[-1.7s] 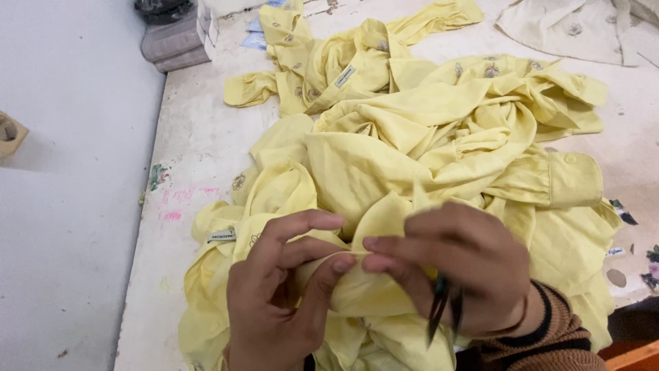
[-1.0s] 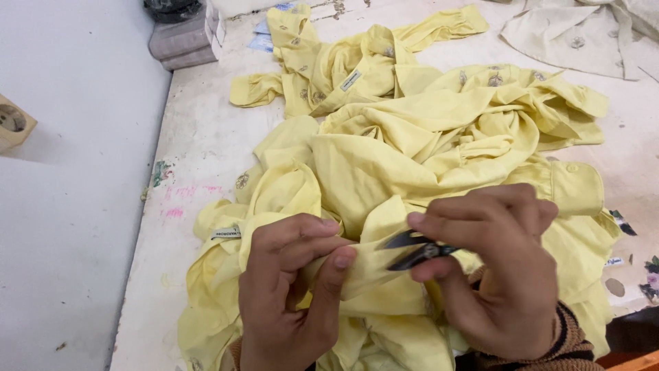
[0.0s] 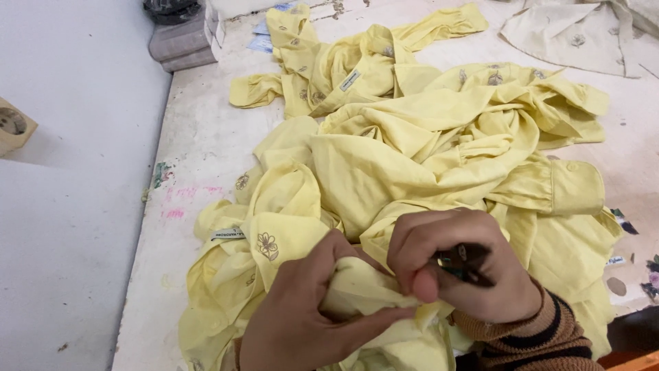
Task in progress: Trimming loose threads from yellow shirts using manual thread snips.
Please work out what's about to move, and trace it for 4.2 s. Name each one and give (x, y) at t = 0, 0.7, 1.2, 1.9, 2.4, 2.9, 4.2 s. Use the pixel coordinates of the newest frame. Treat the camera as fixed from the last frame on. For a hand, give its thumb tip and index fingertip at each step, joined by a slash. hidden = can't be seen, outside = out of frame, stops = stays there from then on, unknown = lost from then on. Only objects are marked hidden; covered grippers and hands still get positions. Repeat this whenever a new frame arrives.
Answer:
black and teal thread snips: (463, 263) (488, 322) (538, 103) (412, 287) (405, 181) (420, 219) (463, 263)
yellow embroidered shirt: (381, 304) (371, 315) (374, 295) (356, 306) (360, 285) (360, 284) (374, 306)
left hand: (408, 313)/(366, 287) (363, 292)/(356, 276) (311, 298)/(304, 286) (328, 235)/(317, 276) (302, 219)/(282, 268) (288, 227)/(292, 231) (369, 259)/(372, 256)
right hand: (400, 274)/(408, 292) (432, 320)/(421, 330) (539, 87)/(501, 88) (358, 244)/(349, 240) (401, 173)/(391, 161) (373, 237)/(375, 220) (404, 241)/(399, 233)

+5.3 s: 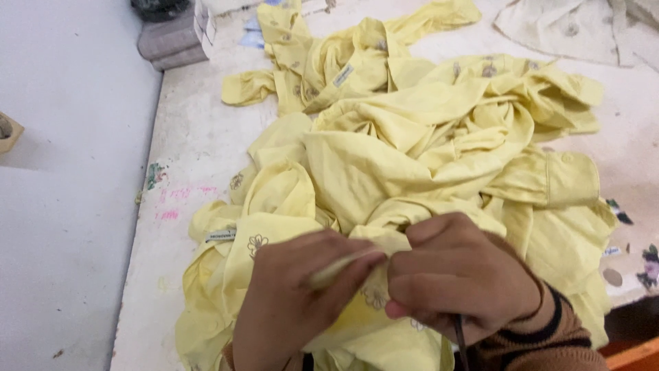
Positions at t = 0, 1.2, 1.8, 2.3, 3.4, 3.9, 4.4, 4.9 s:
black and teal thread snips: (459, 330) (462, 197) (438, 213) (443, 290) (460, 286) (452, 286) (466, 275) (482, 281)
yellow embroidered shirt: (369, 314) (388, 309) (377, 312) (371, 305) (379, 306) (382, 308) (380, 313) (375, 307)
left hand: (378, 259)/(378, 255) (399, 267)/(403, 239) (386, 256)/(383, 221) (340, 226)/(328, 193) (345, 227)/(337, 194) (382, 237)/(377, 222) (385, 248)/(390, 221) (356, 232)/(357, 231)
right hand: (390, 306)/(406, 304) (507, 217)/(439, 175) (440, 216)/(424, 205) (383, 240)/(383, 241) (399, 227)/(396, 218) (391, 236)/(397, 226) (412, 232)/(413, 217) (396, 241)/(413, 244)

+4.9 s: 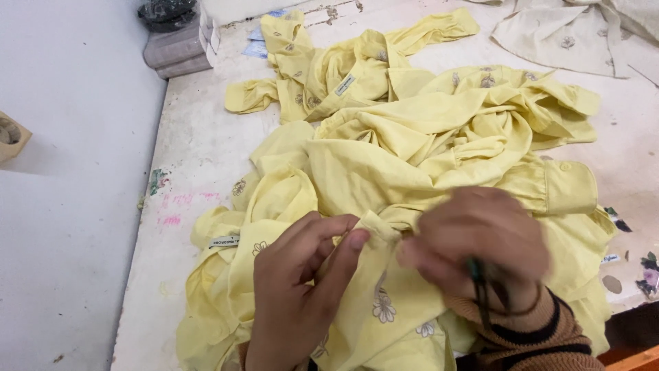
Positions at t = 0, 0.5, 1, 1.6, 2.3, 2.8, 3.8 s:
black and teal thread snips: (482, 283) (441, 239) (550, 275) (515, 306) (451, 269) (410, 253) (572, 99)
yellow embroidered shirt: (379, 309) (390, 308) (381, 302) (390, 310) (389, 317) (342, 306) (352, 250)
left hand: (360, 236)/(361, 235) (369, 251)/(365, 247) (306, 245)/(311, 251) (365, 263)/(357, 265) (358, 277)/(322, 286) (184, 224)/(178, 244) (218, 180)/(226, 157)
right hand: (399, 245)/(415, 248) (414, 240)/(406, 239) (474, 304)/(511, 212) (430, 266)/(423, 261) (457, 260)/(409, 263) (369, 302)/(388, 268) (498, 149)/(502, 130)

